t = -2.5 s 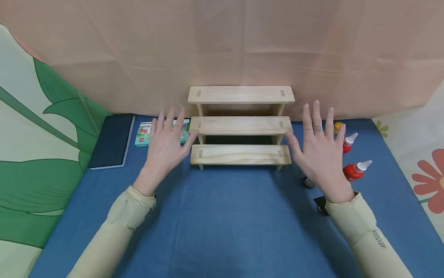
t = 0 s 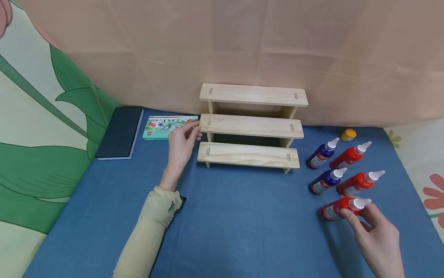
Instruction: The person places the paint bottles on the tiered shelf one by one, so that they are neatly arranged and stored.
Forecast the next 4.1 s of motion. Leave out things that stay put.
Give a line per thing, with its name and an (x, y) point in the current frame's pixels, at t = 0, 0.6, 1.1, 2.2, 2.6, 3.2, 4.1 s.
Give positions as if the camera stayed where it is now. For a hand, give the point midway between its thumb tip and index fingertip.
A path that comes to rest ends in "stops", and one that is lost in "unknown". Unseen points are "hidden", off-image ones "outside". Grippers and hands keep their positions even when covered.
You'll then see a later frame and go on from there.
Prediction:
red paint bottle: (341, 208) (329, 195) (321, 179) (315, 137) (310, 123) (304, 115) (302, 116)
right hand: (342, 200) (329, 187) (320, 172) (315, 127) (311, 112) (305, 103) (316, 97)

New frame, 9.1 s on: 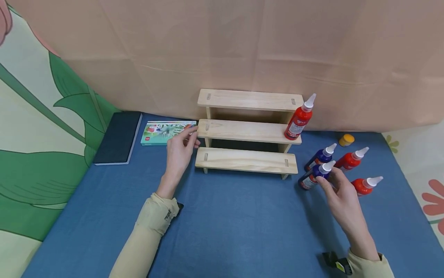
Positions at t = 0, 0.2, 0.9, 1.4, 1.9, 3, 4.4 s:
dark blue paint bottle: (315, 175) (312, 174) (305, 163) (292, 154) (282, 144) (261, 126) (251, 117)
right hand: (317, 169) (314, 167) (307, 155) (294, 146) (284, 136) (261, 119) (252, 108)

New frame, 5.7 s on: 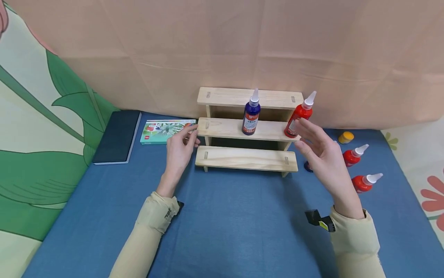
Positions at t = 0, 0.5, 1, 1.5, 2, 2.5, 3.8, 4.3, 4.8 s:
right hand: (294, 130) (315, 142) (342, 151) (364, 154) (402, 162) (394, 175) (357, 181) stops

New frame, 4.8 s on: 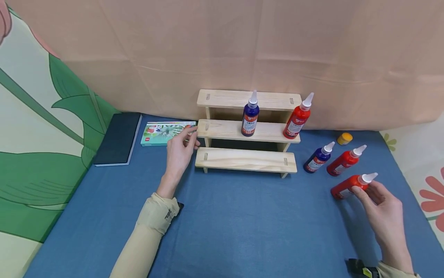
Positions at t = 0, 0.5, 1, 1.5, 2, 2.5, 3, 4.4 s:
orange-red paint bottle: (350, 186) (340, 177) (322, 171) (315, 169) (308, 164) (292, 161) (276, 156) (240, 143)
right hand: (353, 181) (342, 172) (323, 166) (317, 164) (309, 161) (294, 155) (277, 149) (239, 136)

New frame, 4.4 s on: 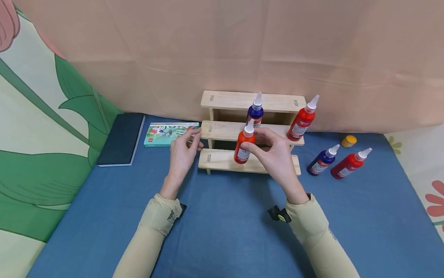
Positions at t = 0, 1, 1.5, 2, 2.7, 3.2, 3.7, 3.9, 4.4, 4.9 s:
orange-red paint bottle: (244, 144) (225, 135) (218, 127) (215, 120) stops
right hand: (243, 138) (222, 128) (214, 118) (210, 112) (208, 111) (213, 114) (221, 122) (227, 125) (243, 132) (270, 136)

